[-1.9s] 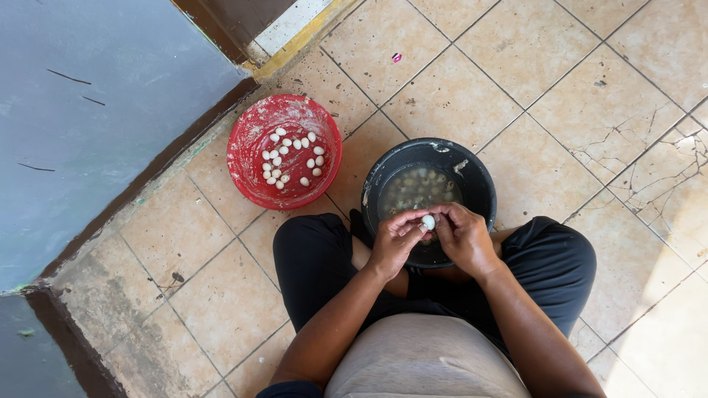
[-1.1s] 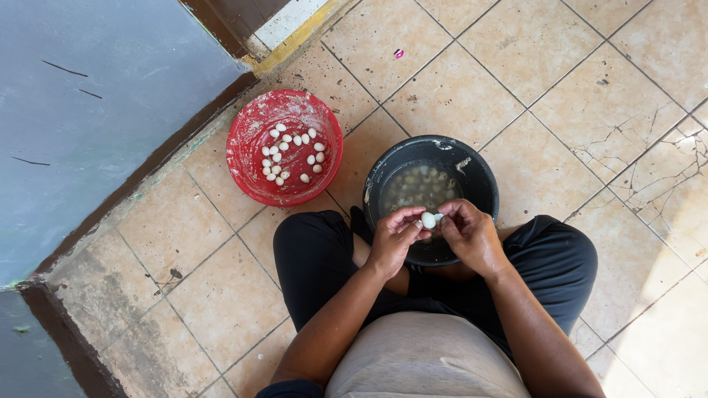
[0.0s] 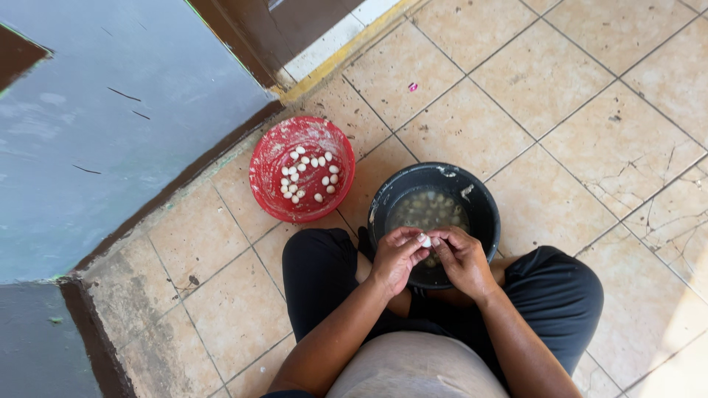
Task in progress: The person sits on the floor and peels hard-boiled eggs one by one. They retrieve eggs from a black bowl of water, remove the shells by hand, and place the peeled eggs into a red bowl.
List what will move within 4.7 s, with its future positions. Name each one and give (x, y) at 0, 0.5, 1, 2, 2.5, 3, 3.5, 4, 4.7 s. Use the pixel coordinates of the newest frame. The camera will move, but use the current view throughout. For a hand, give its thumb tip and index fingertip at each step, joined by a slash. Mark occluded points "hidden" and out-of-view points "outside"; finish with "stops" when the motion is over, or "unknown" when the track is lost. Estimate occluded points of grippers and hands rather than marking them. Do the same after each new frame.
small white quail egg: (425, 240) (430, 240) (427, 233) (411, 244) (354, 202) (283, 172) stops
left hand: (421, 237)/(422, 234) (429, 234)/(426, 234) (423, 234)/(430, 229) (419, 256)/(426, 244) (358, 205)/(356, 195) (364, 215)/(365, 206) (416, 236)/(420, 220) (421, 231)/(419, 218) (417, 235)/(424, 224)
right hand: (434, 241)/(428, 237) (441, 240)/(442, 234) (462, 222)/(455, 217) (419, 254)/(417, 243) (454, 252)/(453, 248) (438, 225)/(439, 213) (424, 225)/(418, 224) (430, 231)/(427, 224) (433, 234)/(434, 231)

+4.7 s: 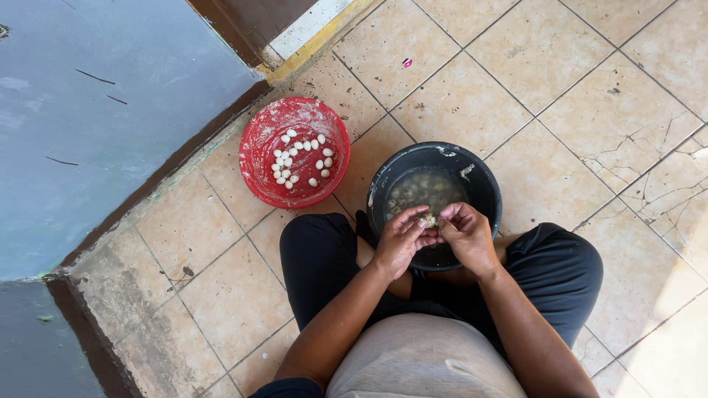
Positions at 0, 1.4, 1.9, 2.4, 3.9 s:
left hand: (424, 222)/(430, 210) (432, 229)/(438, 213) (424, 227)/(424, 211) (431, 233)/(425, 218) (425, 230)/(430, 226)

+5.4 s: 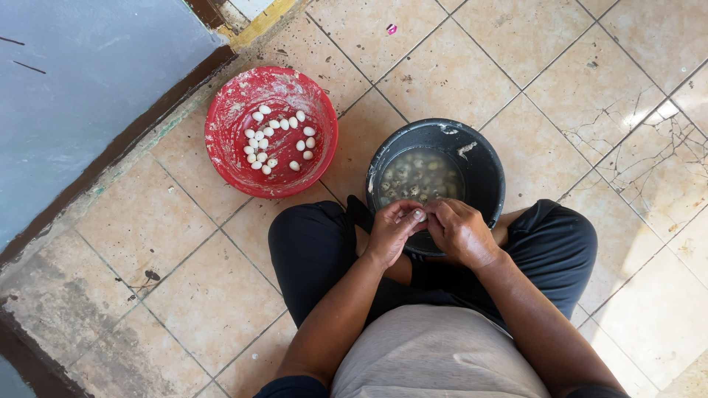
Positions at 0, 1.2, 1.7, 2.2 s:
right hand: (431, 217)/(430, 210) (442, 205)/(437, 203) (449, 197)/(447, 195) (431, 220)/(430, 209)

